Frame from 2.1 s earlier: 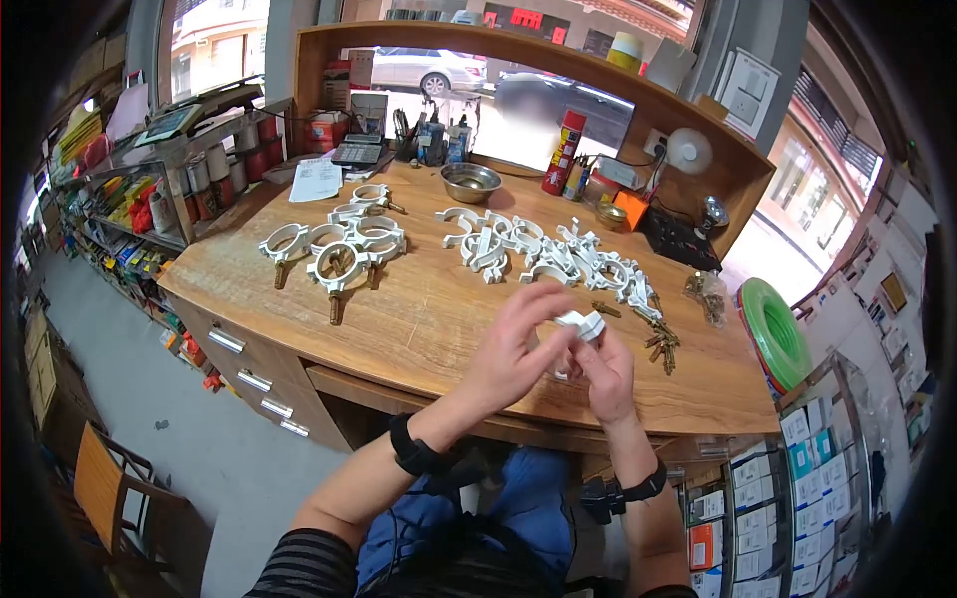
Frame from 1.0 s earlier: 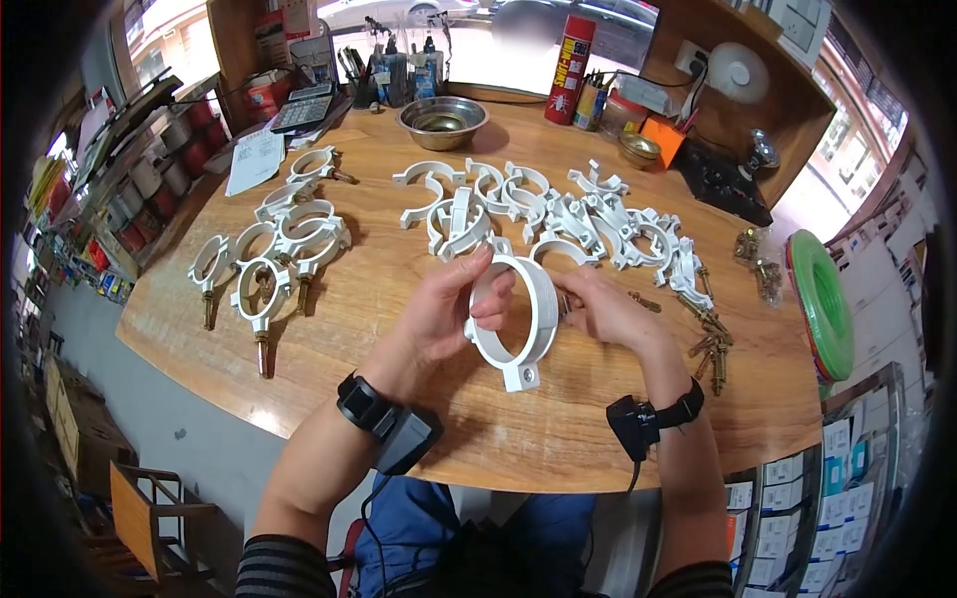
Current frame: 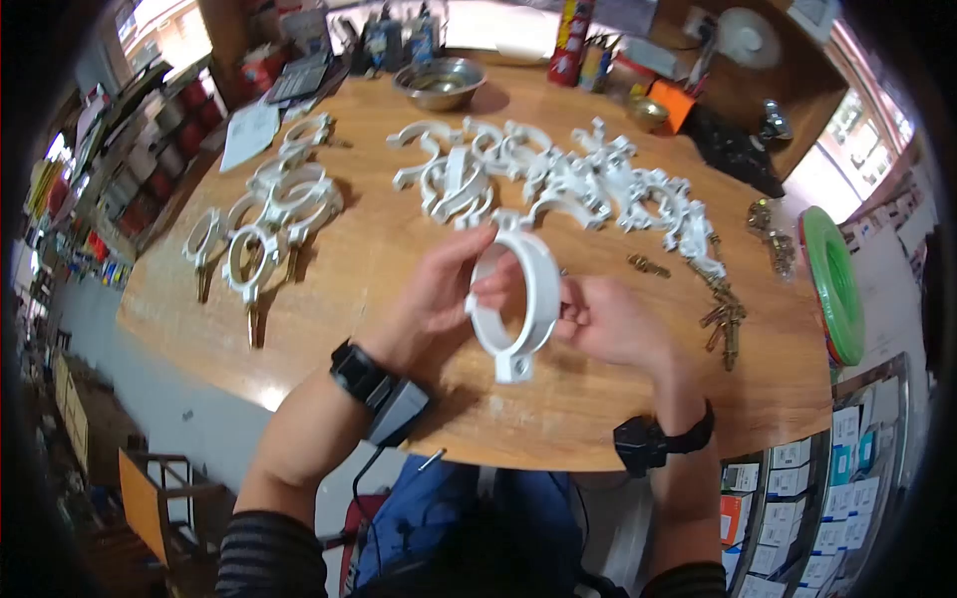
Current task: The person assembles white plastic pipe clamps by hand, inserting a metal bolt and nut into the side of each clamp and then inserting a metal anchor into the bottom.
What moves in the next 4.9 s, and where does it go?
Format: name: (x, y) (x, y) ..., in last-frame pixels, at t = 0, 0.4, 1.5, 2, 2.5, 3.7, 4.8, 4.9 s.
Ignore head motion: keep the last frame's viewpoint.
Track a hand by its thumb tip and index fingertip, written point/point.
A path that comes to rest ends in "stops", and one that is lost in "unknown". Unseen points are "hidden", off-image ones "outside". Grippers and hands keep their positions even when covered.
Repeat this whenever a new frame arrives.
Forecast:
white plastic pipe clamp: (514, 299) (498, 272) (192, 520) outside outside outside outside outside
small silver bolt: (432, 459) hidden hidden hidden (311, 460) (330, 456) outside outside
left hand: (483, 226)/(513, 241) (461, 203)/(484, 214) (150, 499)/(164, 486) outside outside outside outside outside
right hand: (552, 315)/(556, 306) (509, 395)/(507, 373) (370, 532)/(364, 517) (300, 457)/(303, 452) (328, 445)/(333, 443) (340, 451)/(335, 450) outside outside

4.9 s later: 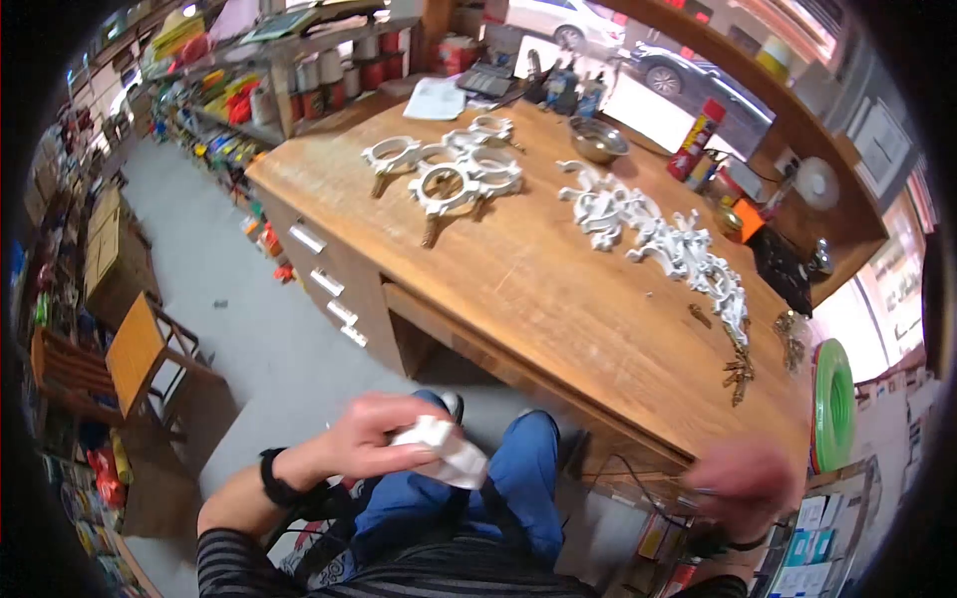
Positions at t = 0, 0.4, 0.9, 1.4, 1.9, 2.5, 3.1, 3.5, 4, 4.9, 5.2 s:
white plastic pipe clamp: (441, 451) (691, 340) (689, 302) (670, 292) (663, 292) (656, 289) (662, 292) (648, 288) (634, 295) (627, 300) (625, 303)
small silver bolt: (601, 447) (767, 302) (720, 258) (693, 249) (686, 253) (684, 254) (682, 255) (672, 253) (667, 264) (657, 264) (659, 269)
small metal nut: (649, 295) (649, 295) hidden hidden hidden hidden hidden hidden (652, 292) (658, 269) (661, 273)
left hand: (431, 454)/(446, 428) (696, 313)/(700, 319) (693, 289)/(698, 289) (673, 274)/(675, 278) (669, 279)/(667, 278) (664, 282)/(655, 285) (663, 267)/(666, 280) (654, 253)/(656, 263) (651, 262)/(653, 272) (652, 265)/(648, 280) (651, 272)/(650, 282)
right hand: (686, 508)/(704, 486) (735, 322)/(747, 309) (707, 273)/(711, 270) (686, 260)/(688, 260) (683, 265)/(682, 265) (678, 267)/(673, 264) (682, 267)/(674, 261) (677, 265)/(670, 260) (653, 299)/(653, 293) (659, 279)/(664, 273) (658, 283)/(664, 274)

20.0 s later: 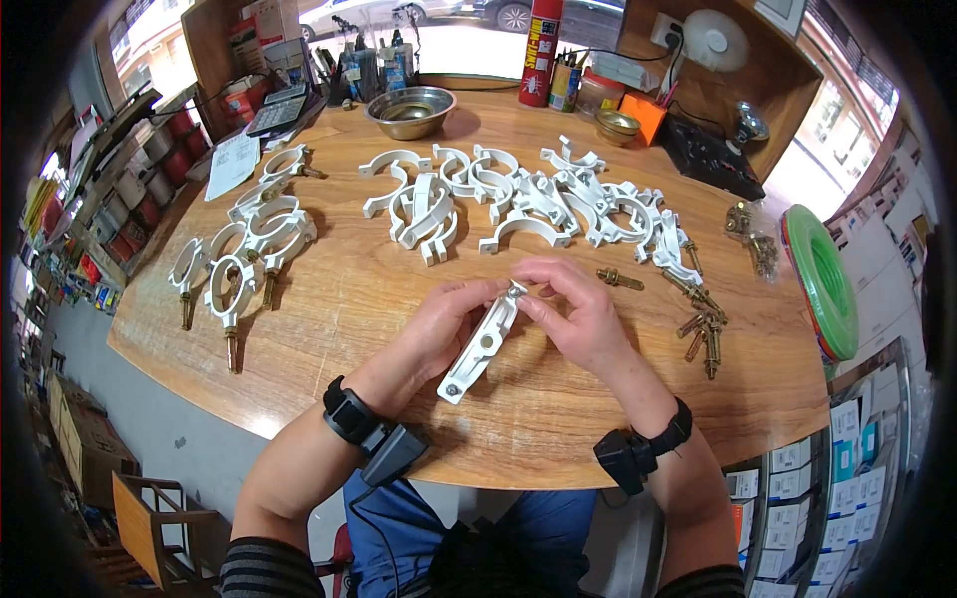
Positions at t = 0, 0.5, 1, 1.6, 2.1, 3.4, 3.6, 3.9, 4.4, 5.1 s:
white plastic pipe clamp: (480, 345) (482, 348) (483, 351) (487, 352) (484, 348) (484, 347) (487, 348) (491, 346) (497, 335) (491, 295)
small silver bolt: (511, 295) (513, 297) (517, 299) (520, 298) (523, 297) (516, 294) (518, 295) (519, 292) (512, 282) (502, 242)
small metal nut: (514, 293) (516, 296) (520, 297) (522, 296) (526, 296) (519, 294) (521, 294) (523, 292) (517, 282) (507, 243)
left hand: (496, 284)/(512, 299) (499, 285)/(516, 298) (502, 285)/(522, 300) (504, 286)/(524, 301) (498, 291)/(519, 310) (496, 286)/(513, 302) (500, 286)/(512, 299) (499, 285)/(508, 298) (499, 278)/(499, 290) (465, 252)/(464, 248)
right hand: (528, 300)/(523, 283) (521, 307)/(520, 288) (524, 308)/(519, 289) (525, 305)/(525, 291) (527, 304)/(526, 293) (528, 304)/(522, 282) (526, 304)/(522, 285) (528, 302)/(522, 285) (529, 294)/(533, 291) (530, 301)/(539, 325)

